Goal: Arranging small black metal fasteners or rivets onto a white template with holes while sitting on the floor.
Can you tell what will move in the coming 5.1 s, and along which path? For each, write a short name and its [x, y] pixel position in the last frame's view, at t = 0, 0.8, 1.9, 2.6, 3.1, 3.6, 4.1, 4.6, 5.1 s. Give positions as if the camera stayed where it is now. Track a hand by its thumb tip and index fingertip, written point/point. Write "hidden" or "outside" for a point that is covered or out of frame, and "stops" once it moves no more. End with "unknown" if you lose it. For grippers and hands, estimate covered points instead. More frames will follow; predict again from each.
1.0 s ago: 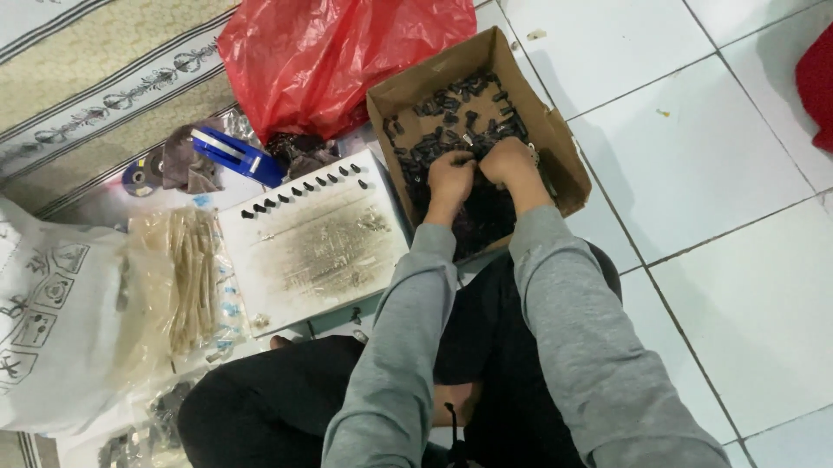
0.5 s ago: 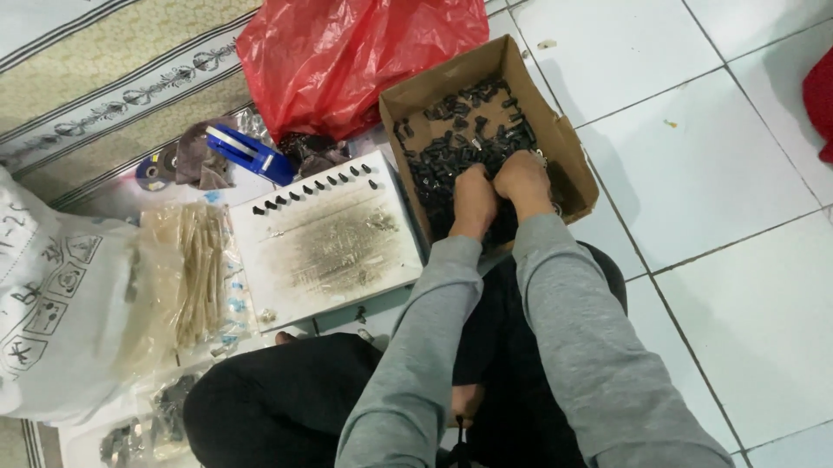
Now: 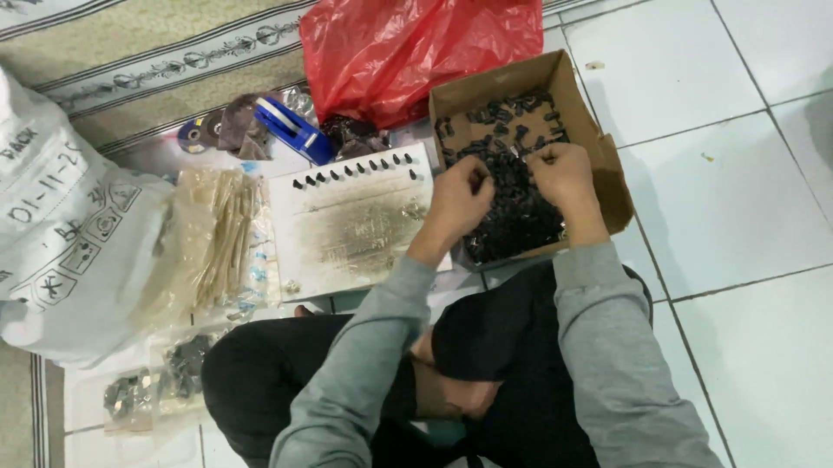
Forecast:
small black fastener: hidden [375, 198] [390, 207] [395, 208] [401, 196] [405, 176] stops
small dark metal fastener piece: [526, 156] [384, 192] [394, 205] hidden hidden hidden hidden hidden hidden
left hand: [488, 182]/[486, 177] [370, 205]/[373, 196] [380, 210]/[382, 199] [388, 213]/[390, 203] [396, 201]/[396, 191] [405, 181]/[404, 171] [406, 181]/[403, 173] [406, 185]/[401, 175] [411, 220]/[410, 212]
right hand: [541, 160]/[537, 163] [390, 190]/[388, 192] [395, 205]/[396, 209] [399, 211]/[400, 211] [408, 206]/[407, 199] [422, 212]/[419, 186] [422, 212]/[421, 184] [420, 213]/[421, 183] [423, 230]/[429, 221]

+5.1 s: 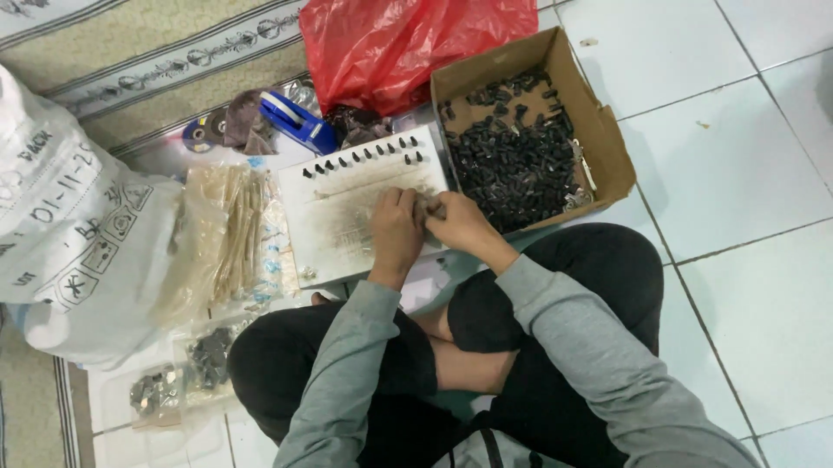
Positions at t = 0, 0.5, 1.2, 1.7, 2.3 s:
left hand: [418, 204]/[416, 196] [521, 192]/[521, 181] [524, 182]/[531, 173] [521, 185]/[531, 172] [524, 176]/[531, 177]
right hand: [429, 214]/[435, 205] [550, 174]/[546, 166] [543, 169]/[542, 175] [547, 171]/[544, 177] [549, 171]/[544, 183]

